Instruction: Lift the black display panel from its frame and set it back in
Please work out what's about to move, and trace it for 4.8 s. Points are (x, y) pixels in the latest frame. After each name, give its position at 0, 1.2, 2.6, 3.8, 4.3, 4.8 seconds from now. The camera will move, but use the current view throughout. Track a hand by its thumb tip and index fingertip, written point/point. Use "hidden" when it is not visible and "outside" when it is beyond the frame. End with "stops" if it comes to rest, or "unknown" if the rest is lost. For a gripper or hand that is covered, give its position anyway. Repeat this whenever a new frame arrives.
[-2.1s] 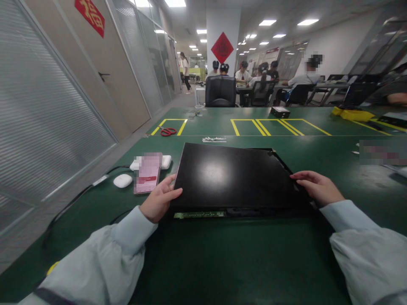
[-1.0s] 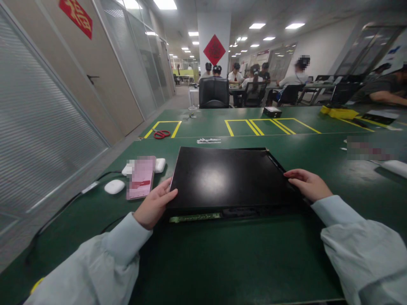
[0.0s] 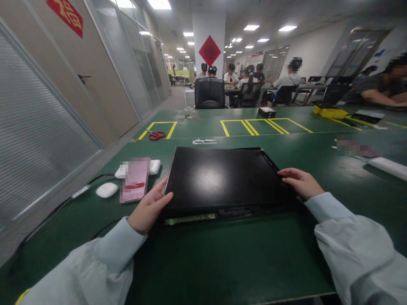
left hand: (177, 192)/(177, 173) (176, 191)/(175, 174) (179, 202)/(176, 188) (174, 212)/(181, 203) stops

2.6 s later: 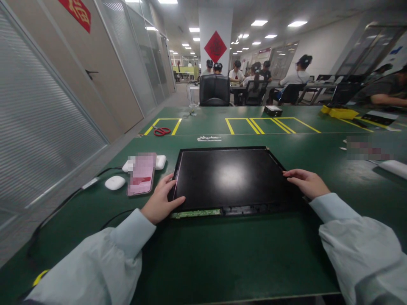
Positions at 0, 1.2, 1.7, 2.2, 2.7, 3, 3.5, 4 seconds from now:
left hand: (184, 197)/(181, 183) (179, 206)/(186, 198) (179, 206)/(187, 200) (179, 205)/(188, 200) (180, 204)/(188, 198) (178, 194)/(179, 179) (172, 193)/(179, 178) (175, 185)/(175, 171)

